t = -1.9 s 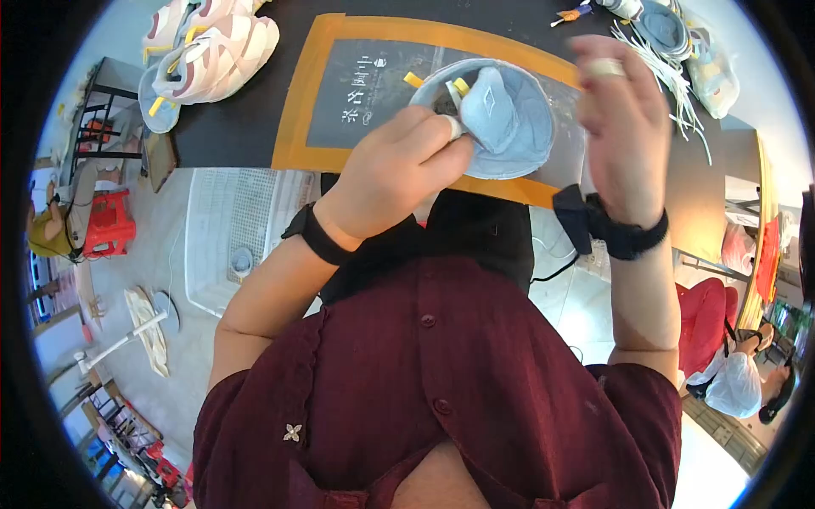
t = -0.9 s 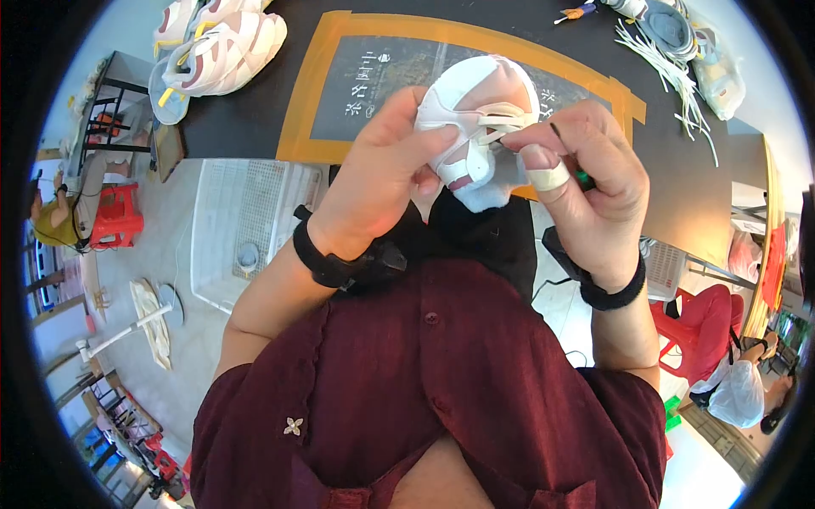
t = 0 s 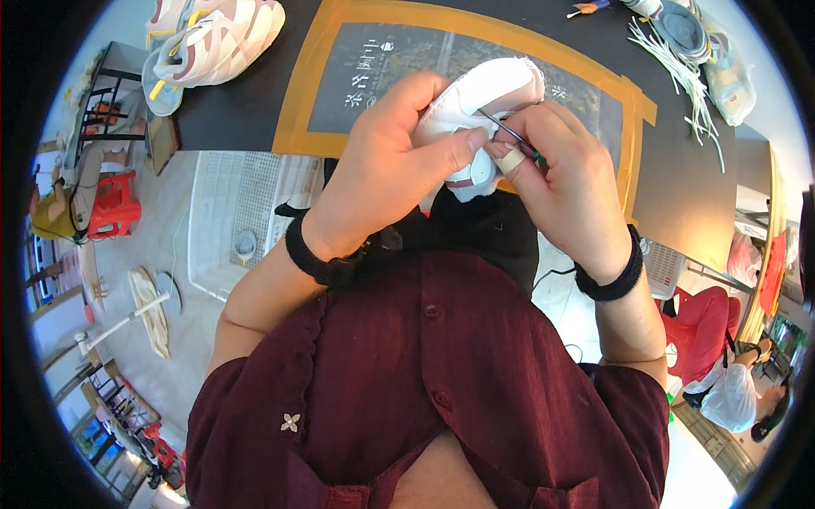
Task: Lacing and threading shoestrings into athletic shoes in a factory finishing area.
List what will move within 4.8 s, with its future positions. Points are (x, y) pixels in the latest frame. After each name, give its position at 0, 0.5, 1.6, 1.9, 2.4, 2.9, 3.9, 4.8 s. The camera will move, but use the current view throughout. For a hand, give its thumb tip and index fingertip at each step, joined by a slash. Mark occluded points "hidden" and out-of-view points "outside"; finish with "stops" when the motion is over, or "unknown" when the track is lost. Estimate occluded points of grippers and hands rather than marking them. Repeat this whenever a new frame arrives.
white and pink shoe upper: (479, 121) (476, 133) (488, 102) (511, 41) (463, 58) (438, 75) (418, 77) (429, 101)
green-handled lacing awl: (517, 139) (533, 136) (554, 139) (560, 139) (529, 141) hidden hidden (591, 153)
white shoelace: hidden hidden hidden hidden hidden (469, 46) (464, 91) (482, 147)
left hand: (474, 140)/(467, 109) (484, 146)/(481, 110) (416, 64)/(442, 54) (458, 113)/(442, 45) (374, 80)/(425, 30) (443, 164)/(437, 102) (438, 140)/(439, 88) (437, 172)/(448, 103)
right hand: (497, 149)/(512, 139) (507, 167)/(518, 164) (563, 116)/(531, 90) (570, 88)/(548, 66) (541, 94)/(509, 66) (514, 95)/(492, 86) (465, 146)/(473, 128) (520, 127)/(529, 109)

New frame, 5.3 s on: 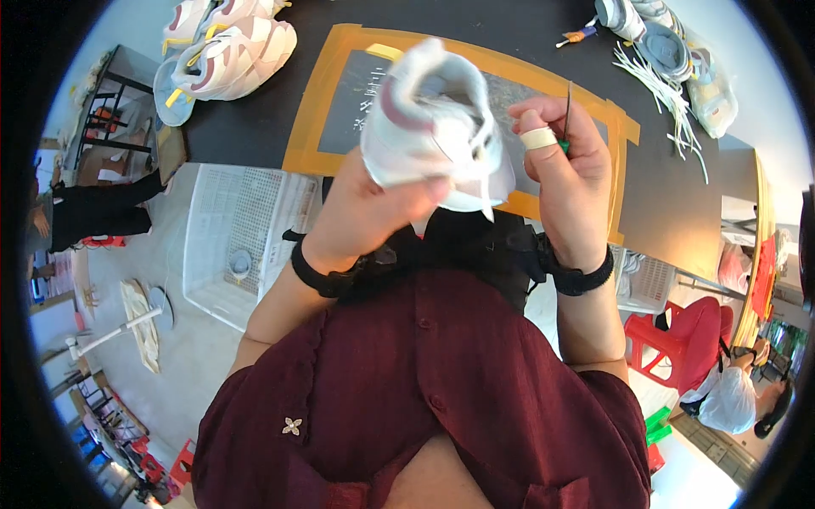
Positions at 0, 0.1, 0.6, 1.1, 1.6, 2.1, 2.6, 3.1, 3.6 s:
white and pink shoe upper: (436, 130) (427, 127) (431, 126) (435, 147) (439, 141) (433, 153) (436, 157) (436, 154) (445, 141)
green-handled lacing awl: (567, 125) (557, 145) (553, 173) (519, 157) (488, 118) (475, 123) (469, 132) (491, 126) (525, 146)
white shoelace: (481, 165) (464, 137) (476, 154) (475, 195) (474, 170) (472, 148) (471, 128) (470, 139) (468, 136)
left hand: (437, 187)/(447, 133) (425, 169)/(433, 116) (448, 184)/(452, 143) (428, 219)/(443, 151) (424, 133)/(439, 87) (423, 119)/(441, 104) (428, 132)/(447, 120) (426, 123)/(450, 111) (417, 119)/(440, 99)
right hand: (522, 126)/(518, 117) (507, 138)/(509, 130) (502, 159)/(508, 143) (484, 164)/(495, 154) (485, 133)/(492, 124) (473, 134)/(475, 126) (476, 141)/(486, 125) (476, 127)/(484, 114) (516, 155)/(510, 143)

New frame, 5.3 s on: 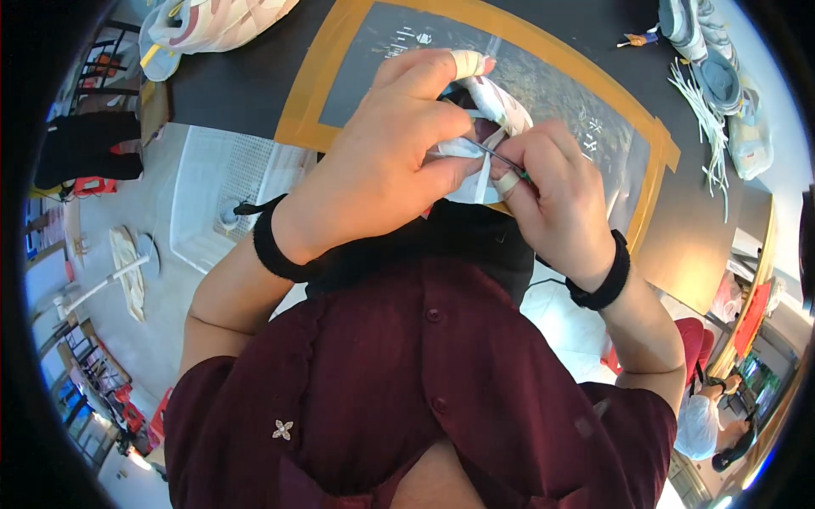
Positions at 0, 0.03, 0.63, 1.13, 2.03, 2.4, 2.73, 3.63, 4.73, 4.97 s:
white and pink shoe upper: (481, 137) (480, 138) (485, 142) (491, 122) (504, 149) (493, 50) (458, 62) (440, 38) (522, 40) (508, 68)
green-handled lacing awl: (502, 159) (500, 159) (516, 157) (617, 110) (549, 156) (518, 178) (479, 179) hidden (655, 133) (557, 102)
white shoelace: (485, 165) (484, 165) (499, 164) (487, 155) (545, 141) (538, 134) (532, 126) (464, 42) (559, 60) (562, 69)
left hand: (454, 161)/(463, 139) (455, 163)/(464, 141) (444, 163)/(463, 146) (447, 165)/(450, 147) (366, 73)/(453, 80) (399, 78)/(447, 20) (422, 136)/(418, 42) (401, 73)/(418, 32) (472, 46)/(493, 7) (478, 108)/(496, 53)
right hand: (500, 173)/(503, 160) (498, 175)/(502, 160) (519, 183)/(510, 165) (599, 121)/(584, 117) (598, 155)/(567, 122) (543, 112)/(511, 89) (481, 115)/(458, 102) (515, 126)/(501, 128) (605, 94)/(609, 79) (529, 129)/(547, 90)

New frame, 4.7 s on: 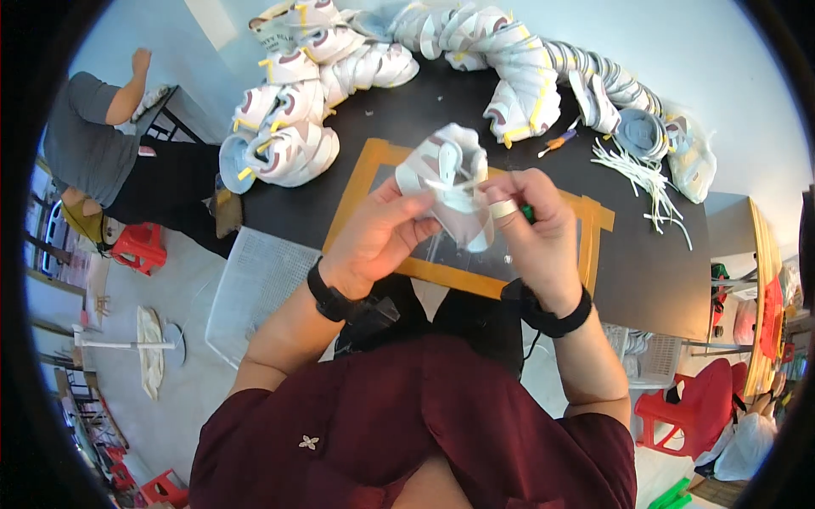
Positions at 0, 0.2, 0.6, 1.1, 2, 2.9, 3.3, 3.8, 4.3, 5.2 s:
white and pink shoe upper: (448, 185) (445, 203) (462, 193) (477, 212) (446, 223) (442, 218) (443, 219) (438, 218) stops
green-handled lacing awl: (525, 207) (464, 213) (545, 203) (516, 237) (495, 220) (485, 220) (485, 221) (459, 228) (461, 227) hidden
white shoelace: (458, 191) (462, 195) (468, 202) (481, 234) (455, 229) (456, 231) (455, 234) (453, 233) (455, 233) hidden
left hand: (420, 195)/(433, 168) (429, 227)/(439, 195) (435, 197)/(450, 173) (468, 239)/(473, 200) (439, 226)/(447, 205) (448, 224)/(447, 204) (446, 223)/(449, 200) (443, 220)/(443, 201) (444, 222)/(444, 203) (437, 220)/(438, 202)
right hand: (486, 199)/(489, 190) (454, 232)/(456, 209) (506, 206)/(509, 201) (486, 238)/(496, 237) (468, 227)/(469, 228) (459, 226)/(467, 227) (460, 225)/(468, 226) (470, 244)/(466, 241) (468, 241)/(463, 234) (448, 224)/(449, 218)

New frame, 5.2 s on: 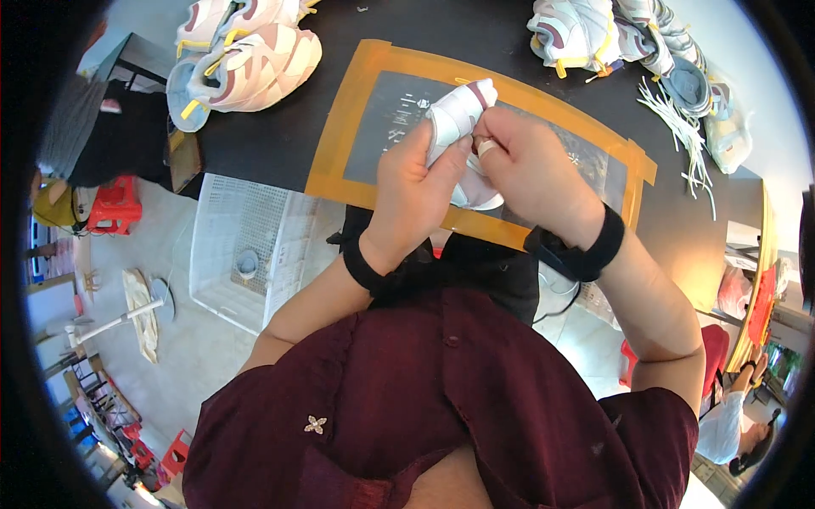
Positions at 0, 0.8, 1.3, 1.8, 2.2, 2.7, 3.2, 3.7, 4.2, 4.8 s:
white and pink shoe upper: (463, 137) (464, 158) (460, 156) (464, 156) (447, 155) (487, 145) (502, 172) (505, 174) (522, 195) (513, 185)
green-handled lacing awl: hidden (528, 144) (526, 128) (510, 128) (600, 127) (551, 159) (551, 156) (538, 166) (511, 197) (509, 191)
white shoelace: hidden (481, 165) (481, 166) (481, 165) (454, 160) (470, 164) (484, 169) (498, 173) (525, 192) hidden
left hand: (466, 145)/(466, 120) (465, 148)/(468, 115) (459, 148)/(463, 114) (460, 151)/(468, 116) (420, 134)/(439, 109) (503, 218)/(515, 197) (472, 179)/(492, 144) (487, 252)/(513, 242) (525, 175)/(535, 170) (517, 148)/(525, 144)
right hand: (481, 152)/(481, 144) (492, 161)/(485, 145) (497, 145)/(490, 126) (489, 149)/(479, 134) (564, 133)/(544, 118) (516, 147)/(539, 111) (527, 151)/(525, 113) (553, 152)/(556, 121) (518, 215)/(519, 205) (511, 215)/(522, 195)

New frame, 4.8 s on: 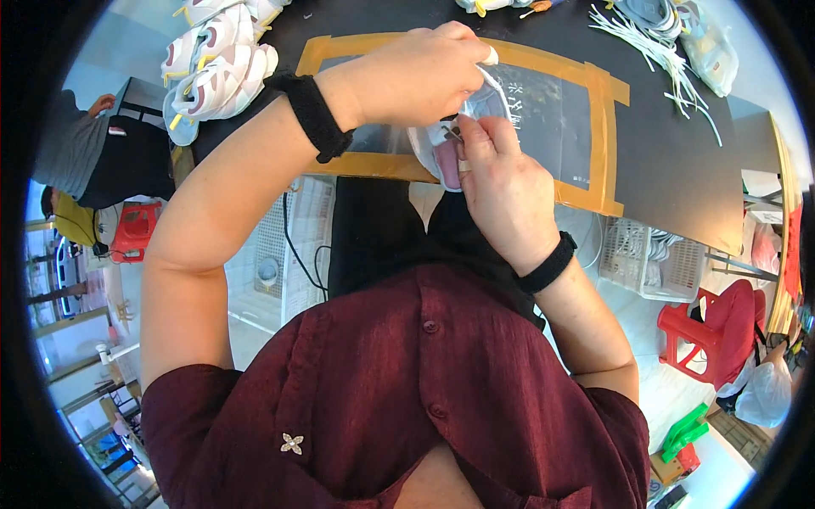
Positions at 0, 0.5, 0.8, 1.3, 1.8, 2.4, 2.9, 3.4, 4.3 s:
white and pink shoe upper: (458, 127) (459, 125) (458, 123) (444, 120) (448, 121) (439, 123) (445, 122) (439, 120) (430, 125)
green-handled lacing awl: (452, 132) (449, 128) (451, 119) (445, 124) (446, 122) (445, 123) (445, 123) (442, 120) (435, 124)
left hand: (455, 92)/(464, 87) (457, 88)/(452, 82) (466, 99)/(460, 83) (443, 89)/(435, 79) (458, 90)/(444, 81) (450, 90)/(439, 82) (455, 83)/(442, 73) (435, 86)/(425, 78) (434, 89)/(422, 84)
right hand: (460, 157)/(467, 133) (467, 157)/(469, 126) (465, 154)/(470, 132) (462, 154)/(466, 126) (462, 149)/(462, 123) (464, 143)/(461, 114) (460, 143)/(463, 127) (459, 141)/(455, 113) (457, 148)/(446, 108)

